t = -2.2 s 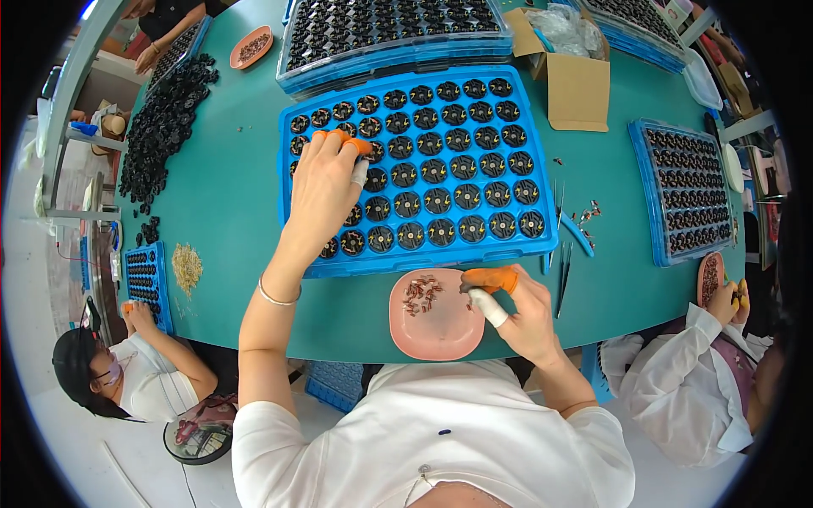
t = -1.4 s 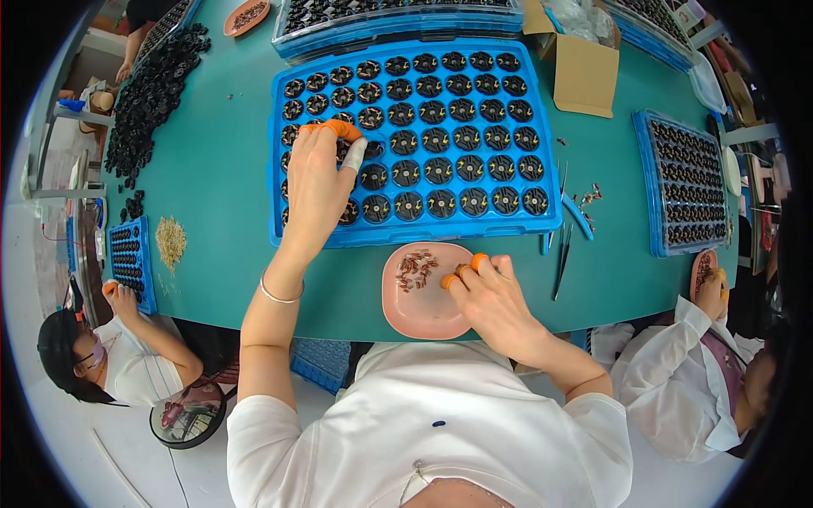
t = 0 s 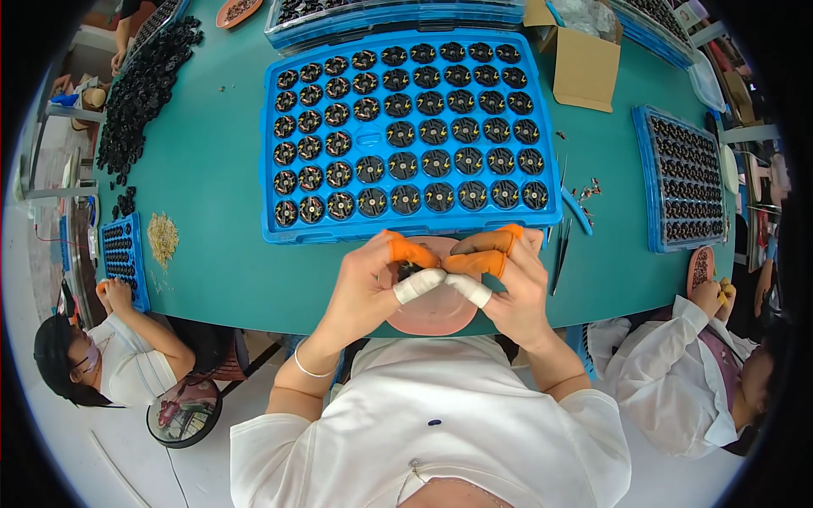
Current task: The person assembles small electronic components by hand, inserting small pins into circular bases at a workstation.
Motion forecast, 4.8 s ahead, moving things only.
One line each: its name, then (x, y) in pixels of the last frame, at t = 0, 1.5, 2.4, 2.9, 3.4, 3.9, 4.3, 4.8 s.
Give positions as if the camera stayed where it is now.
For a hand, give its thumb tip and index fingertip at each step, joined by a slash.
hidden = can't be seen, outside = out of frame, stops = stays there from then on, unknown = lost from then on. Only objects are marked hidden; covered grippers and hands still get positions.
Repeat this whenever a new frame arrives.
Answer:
black circular base: (408, 269) (414, 264) (439, 234) (445, 236) (431, 221) (436, 227) (440, 229) (440, 232)
small copper pin component: (443, 264) (452, 239) (452, 238) (456, 244) (441, 233) (447, 239) hidden hidden
left hand: (429, 276)/(428, 263) (443, 255)/(439, 235) (442, 262)/(433, 214) (443, 267)/(435, 216) (432, 244)/(420, 204) (435, 248)/(423, 206) (437, 247)/(427, 201) (441, 253)/(435, 211)
right hand: (453, 278)/(457, 262) (457, 246)/(468, 234) (457, 253)/(463, 236) (459, 259)/(469, 242) (465, 252)/(481, 236) (460, 249)/(471, 237) (455, 251)/(469, 230) (458, 259)/(473, 228)

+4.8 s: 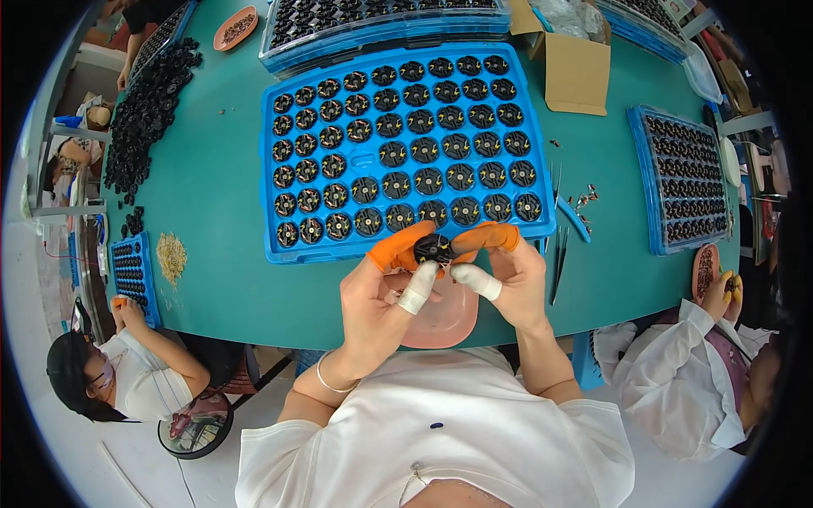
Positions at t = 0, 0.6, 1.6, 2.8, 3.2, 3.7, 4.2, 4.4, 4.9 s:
black circular base: (433, 250) (433, 249) (429, 242) (408, 249) (395, 245) (414, 273) (407, 278) (408, 281) (433, 244)
small copper pin component: hidden hidden hidden hidden hidden (441, 274) (445, 267) (443, 262) (470, 245)
left hand: (433, 271)/(426, 231) (432, 268)/(423, 231) (426, 266)/(417, 221) (419, 263)/(409, 223) (401, 252)/(395, 218) (425, 275)/(434, 260) (431, 278)/(434, 265) (434, 278)/(430, 262) (431, 269)/(427, 225)
right hand: (452, 275)/(465, 244) (445, 273)/(461, 245) (448, 260)/(458, 239) (450, 272)/(443, 246) (472, 293)/(459, 277) (449, 285)/(458, 270) (449, 285)/(455, 262) (446, 278)/(456, 260) (472, 252)/(478, 238)

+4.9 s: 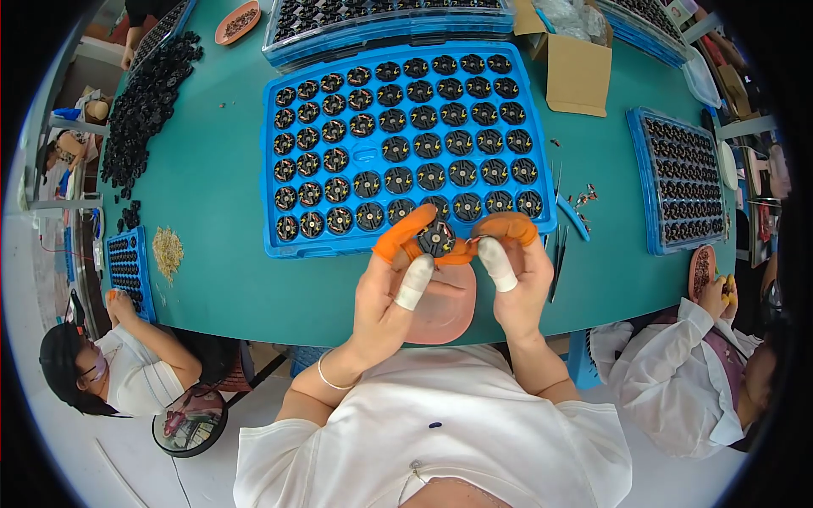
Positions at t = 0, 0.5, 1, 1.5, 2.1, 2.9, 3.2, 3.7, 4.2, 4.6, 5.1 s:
small copper pin component: (473, 240) (446, 249) (444, 249) (443, 249) hidden hidden hidden hidden hidden hidden hidden
left hand: (434, 263)/(430, 219) (434, 263)/(420, 211) (434, 269)/(427, 212) (435, 272)/(429, 216) (438, 278)/(436, 222) (436, 261)/(428, 219) (436, 265)/(431, 221) (436, 270)/(430, 223) (438, 266)/(430, 231) (437, 267)/(424, 230) (426, 269)/(421, 229)
right hand: (474, 246)/(481, 233) (455, 255)/(458, 238) (454, 256)/(459, 237) (454, 262)/(458, 244) (453, 266)/(459, 247) (457, 269)/(464, 254) (452, 273)/(460, 251) (451, 273)/(466, 238) (449, 272)/(464, 237) (446, 268)/(463, 233) (441, 264)/(457, 230)

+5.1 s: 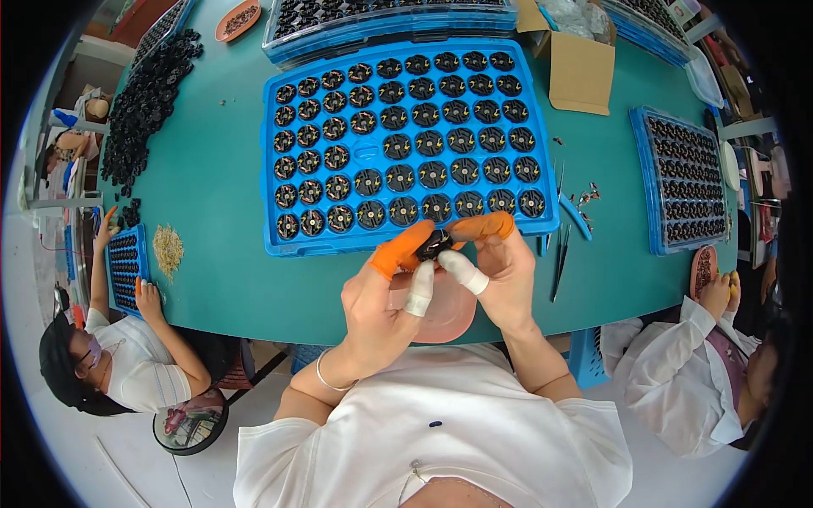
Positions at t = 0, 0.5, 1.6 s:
black circular base: (434, 244) (431, 240) (366, 153)
left hand: (428, 268)/(423, 228) (424, 262)/(417, 219) (355, 168)/(358, 142)
right hand: (443, 263)/(459, 229) (456, 254)/(460, 230) (456, 272)/(458, 248)

